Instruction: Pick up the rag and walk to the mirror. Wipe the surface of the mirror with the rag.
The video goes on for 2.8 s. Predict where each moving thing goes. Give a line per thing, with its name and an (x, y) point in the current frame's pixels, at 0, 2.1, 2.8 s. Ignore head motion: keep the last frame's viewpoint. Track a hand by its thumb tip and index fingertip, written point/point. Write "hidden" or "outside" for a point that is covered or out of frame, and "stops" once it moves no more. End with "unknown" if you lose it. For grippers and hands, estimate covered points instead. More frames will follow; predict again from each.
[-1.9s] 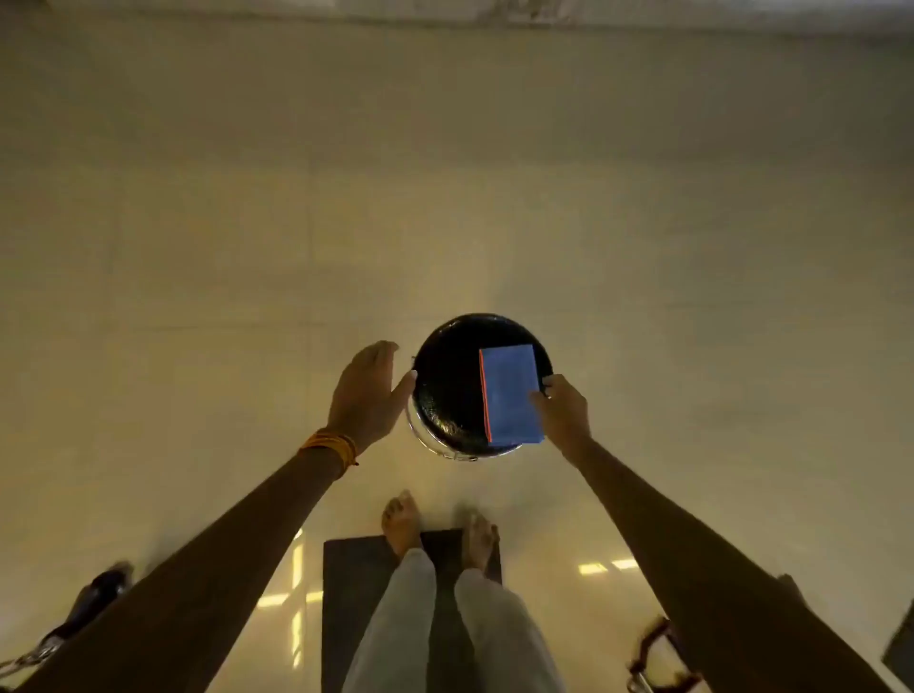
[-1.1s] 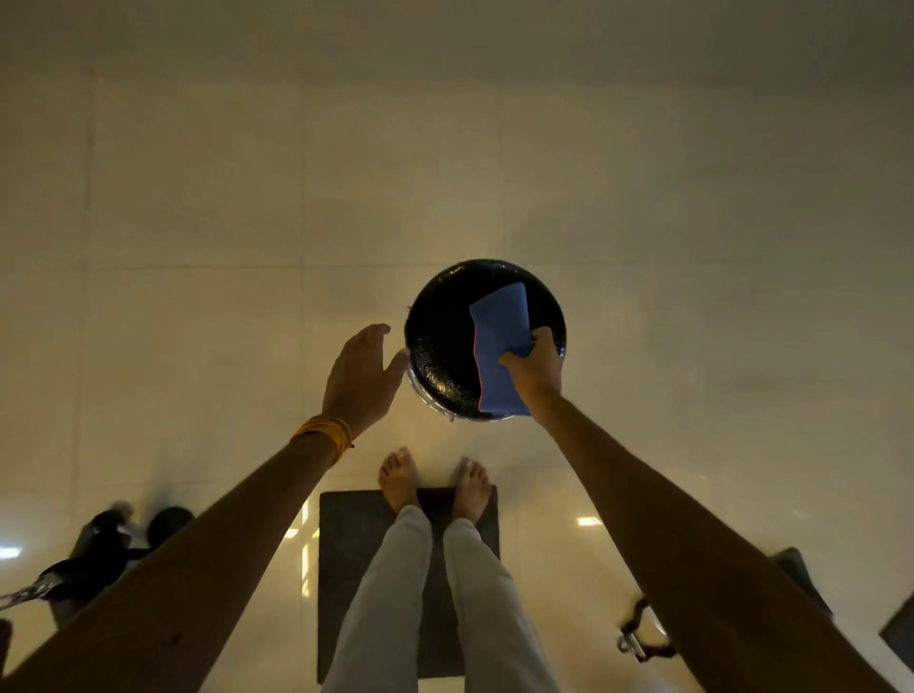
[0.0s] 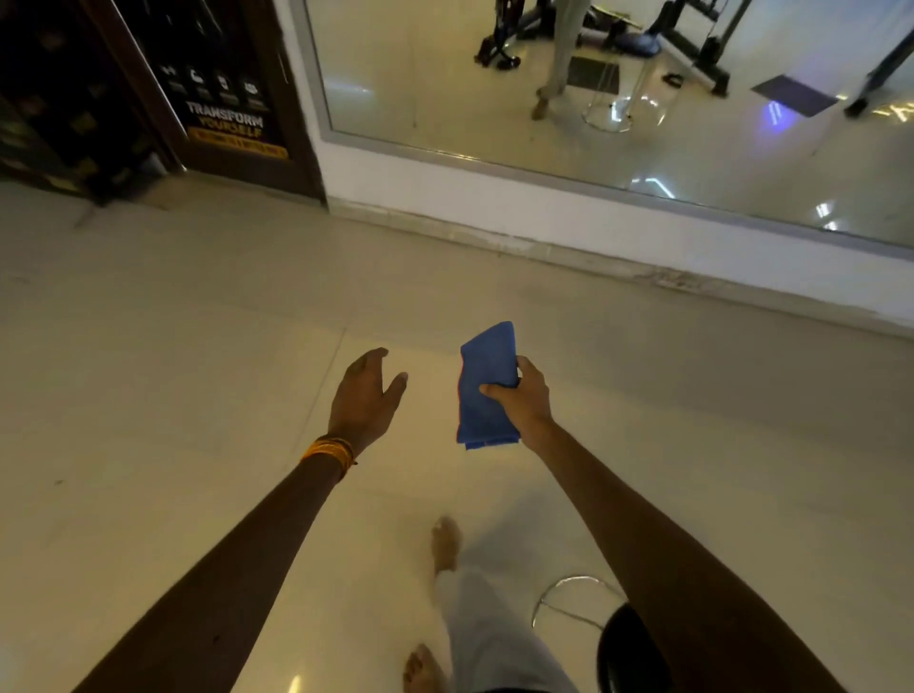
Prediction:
blue rag with red edge: (488, 386) outside outside
left hand: (401, 374)/(381, 353) outside outside
right hand: (481, 387)/(502, 365) outside outside

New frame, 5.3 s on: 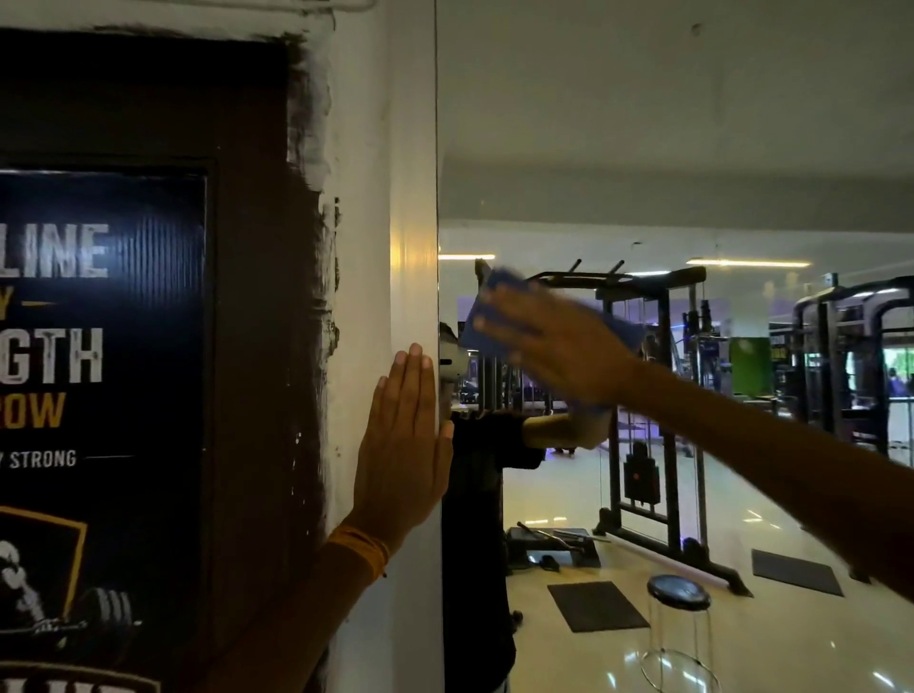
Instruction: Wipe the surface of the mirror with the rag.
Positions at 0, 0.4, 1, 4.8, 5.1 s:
blue rag with red edge: hidden hidden (513, 253) (615, 284) (747, 245)

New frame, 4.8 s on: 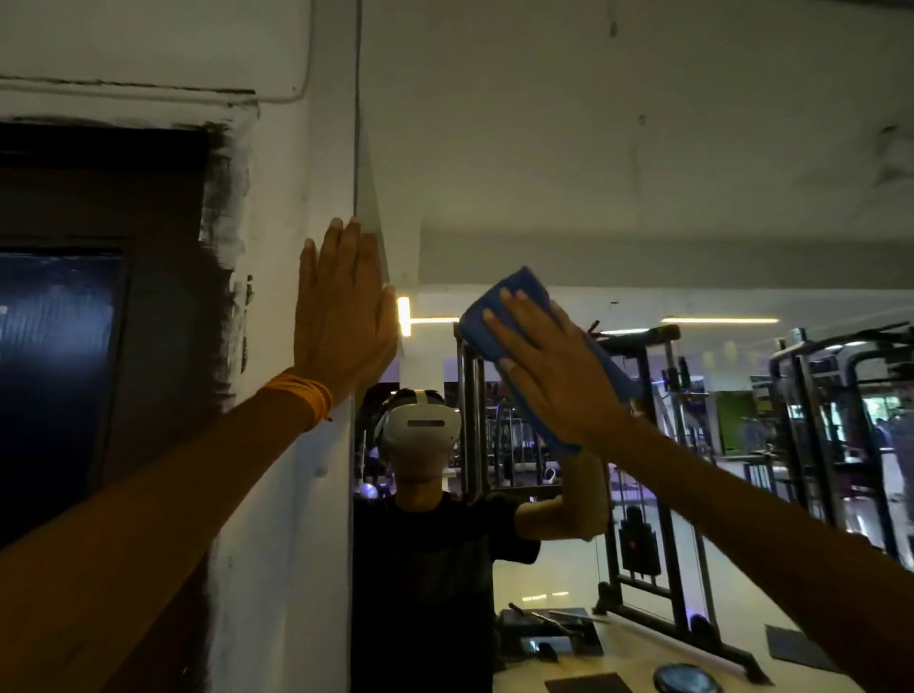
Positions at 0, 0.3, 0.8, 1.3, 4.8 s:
blue rag with red edge: (543, 357) (678, 313) (675, 339) (738, 327) (638, 344)
left hand: (392, 287)/(366, 239) (499, 295)/(479, 259) (538, 280)/(522, 252) (543, 274)/(525, 235) (508, 271)/(495, 229)
right hand: (498, 355)/(487, 307) (648, 288)/(660, 248) (638, 344)/(617, 300) (700, 323)/(688, 274) (612, 350)/(595, 304)

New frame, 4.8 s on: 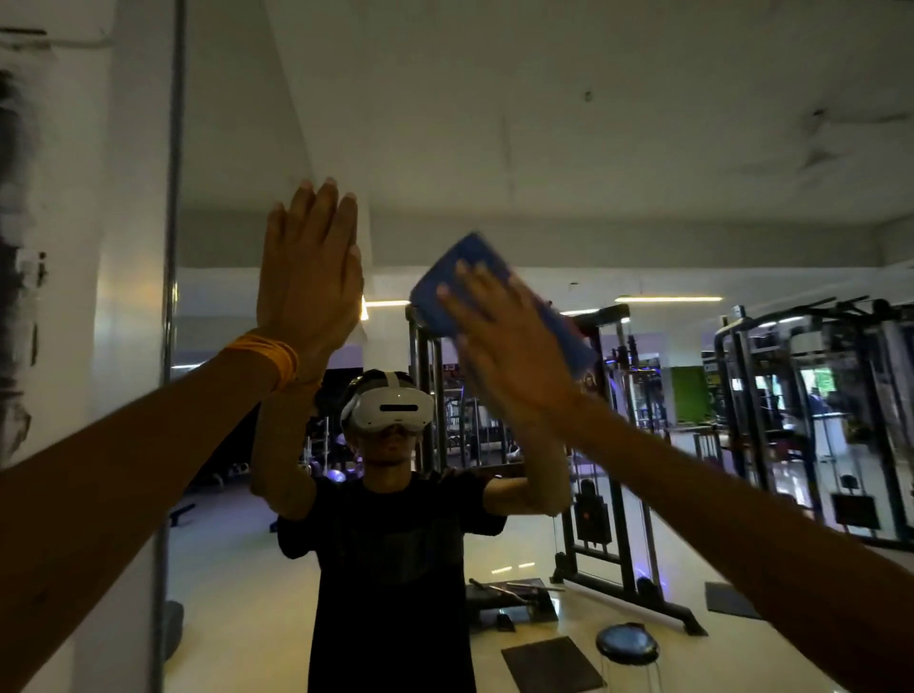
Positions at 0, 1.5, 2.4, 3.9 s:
blue rag with red edge: (497, 323) (633, 410) (647, 450) (675, 336)
left hand: (355, 244)/(344, 198) (466, 419)/(450, 361) (412, 482)/(403, 419) (562, 302)/(547, 248)
right hand: (469, 330)/(453, 280) (601, 427)/(589, 379) (610, 459)/(618, 402) (648, 348)/(627, 308)

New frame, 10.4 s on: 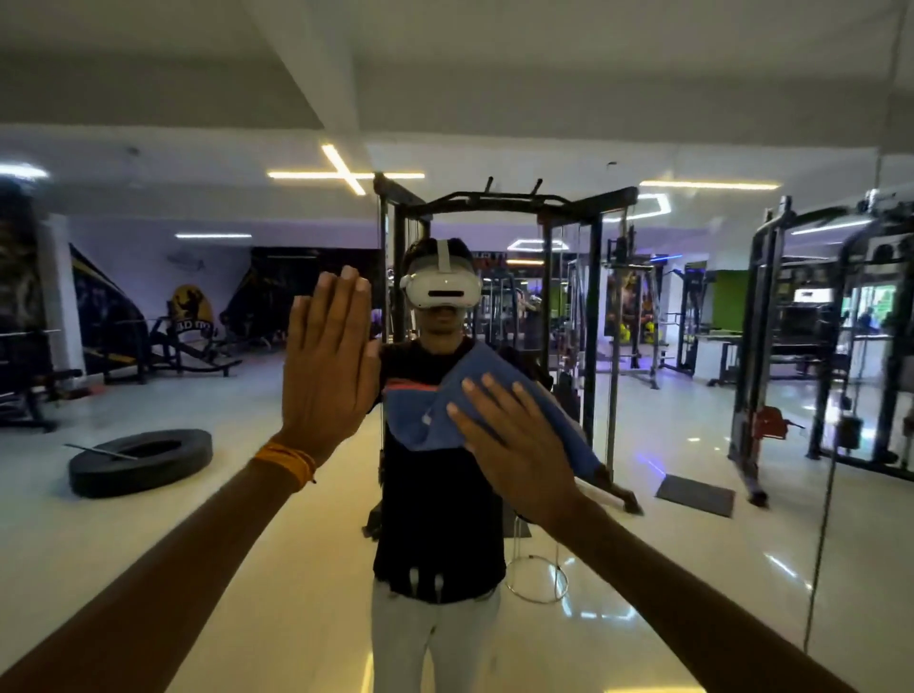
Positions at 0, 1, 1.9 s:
blue rag with red edge: (486, 413) (492, 378) (527, 207)
left hand: (372, 337)/(354, 280) (324, 339)/(307, 280) (334, 158)/(310, 91)
right hand: (478, 410)/(464, 375) (489, 347)/(476, 316) (480, 207)/(490, 154)

